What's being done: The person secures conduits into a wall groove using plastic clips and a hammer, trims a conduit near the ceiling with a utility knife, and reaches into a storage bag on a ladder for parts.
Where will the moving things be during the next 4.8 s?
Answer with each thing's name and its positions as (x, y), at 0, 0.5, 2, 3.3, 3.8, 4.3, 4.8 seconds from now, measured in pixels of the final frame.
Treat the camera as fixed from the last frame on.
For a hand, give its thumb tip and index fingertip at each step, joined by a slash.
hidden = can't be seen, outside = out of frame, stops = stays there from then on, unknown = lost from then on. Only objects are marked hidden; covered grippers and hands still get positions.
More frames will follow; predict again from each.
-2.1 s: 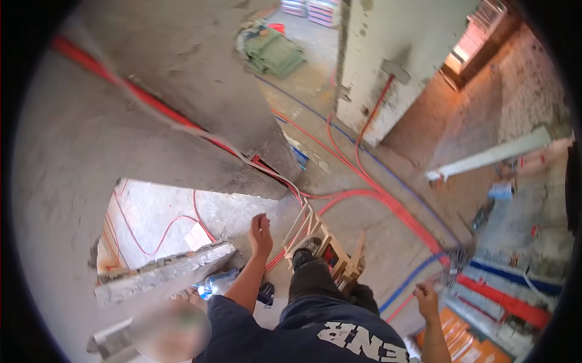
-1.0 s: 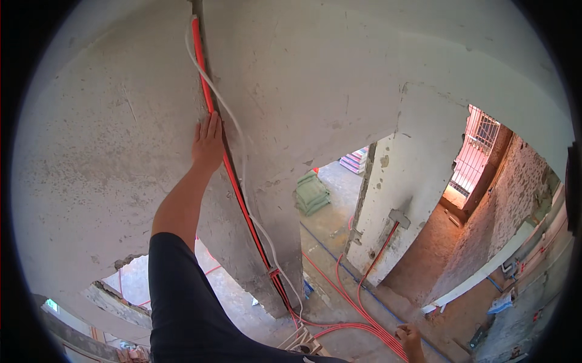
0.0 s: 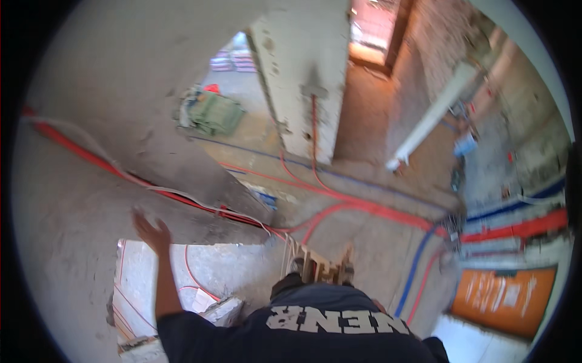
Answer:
claw hammer with red and black handle: hidden hidden hidden (314, 293) (332, 291) (390, 246) (374, 175)
small red plastic clip: hidden hidden hidden hidden hidden (279, 260) (300, 201)
left hand: (155, 222)/(140, 210) (277, 306)/(272, 306) (307, 284)/(306, 280) (311, 281)/(308, 281) (308, 285)/(307, 284) (277, 260)/(276, 263) (297, 207)/(296, 205)
right hand: (365, 308)/(363, 301) (360, 308)/(361, 308) (321, 290)/(319, 284) (327, 300)/(326, 297) (339, 291)/(341, 291) (397, 267)/(398, 261) (335, 191)/(335, 183)

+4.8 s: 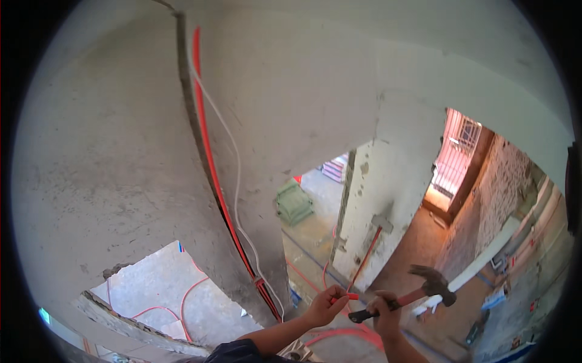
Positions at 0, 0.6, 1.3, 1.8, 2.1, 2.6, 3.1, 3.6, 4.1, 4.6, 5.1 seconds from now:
claw hammer with red and black handle: (411, 297) (447, 315) (258, 227) (244, 259) (265, 284) (298, 228) (270, 310) (292, 337) (273, 256) (289, 131) (236, 123)
long red conduit: (211, 165) (211, 165) (204, 145) (198, 147) (202, 147) (198, 144) stops
small red plastic clip: hidden (231, 249) hidden hidden hidden hidden hidden hidden hidden (186, 165) (188, 152)
small red plastic clip: (352, 297) (391, 323) hidden hidden hidden (236, 212) hidden hidden hidden hidden hidden
left hand: (347, 300)/(347, 298) (244, 243)/(244, 244) (206, 136)/(209, 126) (199, 138)/(202, 129) (201, 137)/(204, 130) (223, 220)/(227, 197) (181, 194)/(190, 189) (192, 189)/(197, 186) (208, 237)/(214, 232) (184, 170)/(184, 163) (186, 155)/(189, 147)
right hand: (379, 300)/(381, 294) (393, 317)/(395, 309) (207, 265)/(201, 262) (189, 283)/(186, 287) (205, 300)/(201, 303) (242, 223)/(243, 213) (218, 319)/(214, 317) (219, 351)/(218, 350) (221, 245)/(221, 234) (275, 147)/(280, 148) (221, 130)/(233, 130)

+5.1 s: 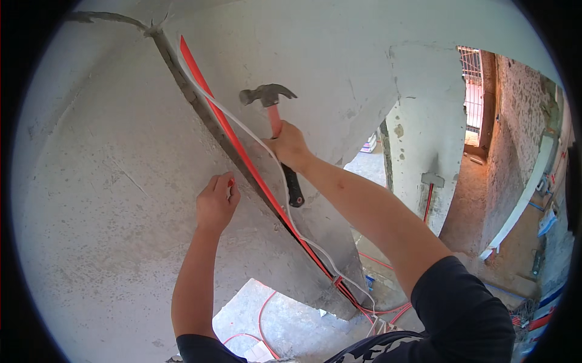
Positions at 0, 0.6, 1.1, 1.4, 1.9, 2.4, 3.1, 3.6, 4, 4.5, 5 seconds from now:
claw hammer with red and black handle: (276, 130) (250, 144) (249, 146) (249, 147) (247, 148) (283, 150) (392, 273) (375, 279) (435, 313) (458, 330) (457, 320)
small red plastic clip: (231, 183) (231, 151) (231, 150) (232, 153) stops
left hand: (231, 188)/(232, 177) (228, 159)/(225, 150) (227, 157)/(224, 156) (227, 159)/(225, 158) (227, 157)/(226, 158) (229, 167)/(228, 158) (355, 272)/(359, 263) (346, 279)/(349, 266) (273, 254)/(273, 248) (240, 191)/(240, 182) (240, 192)/(240, 184)
right hand: (262, 144)/(274, 139) (237, 157)/(252, 149) (237, 157)/(252, 149) (238, 158)/(252, 151) (240, 158)/(253, 153) (269, 158)/(282, 157) (382, 270)/(386, 270) (359, 283)/(359, 277) outside/(400, 360) outside outside

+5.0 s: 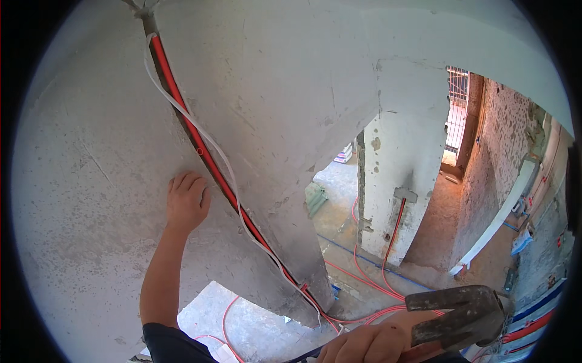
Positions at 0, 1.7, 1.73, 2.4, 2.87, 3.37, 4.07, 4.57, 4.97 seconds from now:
claw hammer with red and black handle: (427, 340) (229, 142) (226, 143) (303, 178) (378, 306) (369, 292) (376, 293) (349, 173) (246, 146)
small red plastic clip: hidden (220, 144) (216, 147) (277, 171) hidden hidden hidden (295, 172) (229, 146)
left hand: (205, 190)/(207, 182) (201, 157)/(200, 153) (201, 157)/(200, 153) (202, 156)/(201, 152) (201, 156)/(201, 152) (200, 156)/(201, 151) (201, 157)/(201, 152) (200, 152)/(200, 147) (203, 154)/(202, 147)
right hand: outside (225, 149)/(226, 144) (224, 151)/(225, 146) (285, 172)/(280, 170) (306, 345)/(300, 339) outside outside (301, 183)/(301, 174) (234, 152)/(241, 153)

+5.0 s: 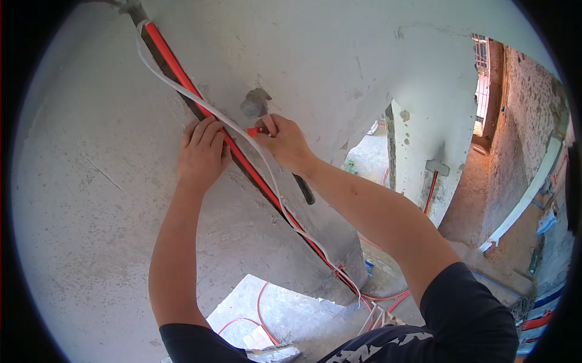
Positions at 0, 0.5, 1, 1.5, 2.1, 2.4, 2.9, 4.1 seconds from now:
claw hammer with red and black handle: (272, 130) (252, 143) (242, 139) (241, 135) (238, 136) (240, 136) (244, 135) (272, 172)
long red conduit: (239, 156) (249, 170) (249, 174) (246, 169) (245, 169) (246, 169) (247, 170) hidden
small red plastic clip: (253, 132) (240, 147) (231, 145) (232, 145) (232, 145) (232, 144) hidden hidden
right hand: (260, 137)/(267, 138) (244, 152)/(248, 148) (240, 150)/(246, 147) (239, 149)/(248, 147) (237, 148)/(247, 146) (239, 149)/(251, 148) (241, 150)/(255, 148) (266, 181)/(263, 174)

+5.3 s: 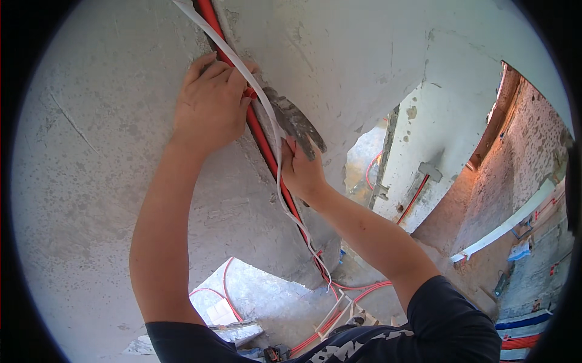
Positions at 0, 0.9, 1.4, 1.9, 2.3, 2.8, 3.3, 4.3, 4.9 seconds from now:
claw hammer with red and black handle: (293, 134) (296, 130) (322, 126) (300, 147) (295, 131) (289, 131) (286, 131) (281, 134) (290, 137)
white cable: (276, 132) (276, 132) (276, 132) (182, 156) (185, 152) (186, 156) (185, 157) stops
left hand: (239, 95)/(253, 69) (239, 92)/(251, 68) (240, 98)/(243, 69) (211, 215)/(214, 213) (205, 213)/(209, 213) (203, 215)/(209, 215) unknown
right hand: (285, 144)/(282, 139) (279, 134)/(279, 130) (310, 142)/(308, 138) (301, 160)/(295, 162) (278, 137)/(275, 137) (282, 149)/(281, 136) (281, 149)/(281, 138) (270, 151)/(269, 141) (280, 150)/(277, 151)

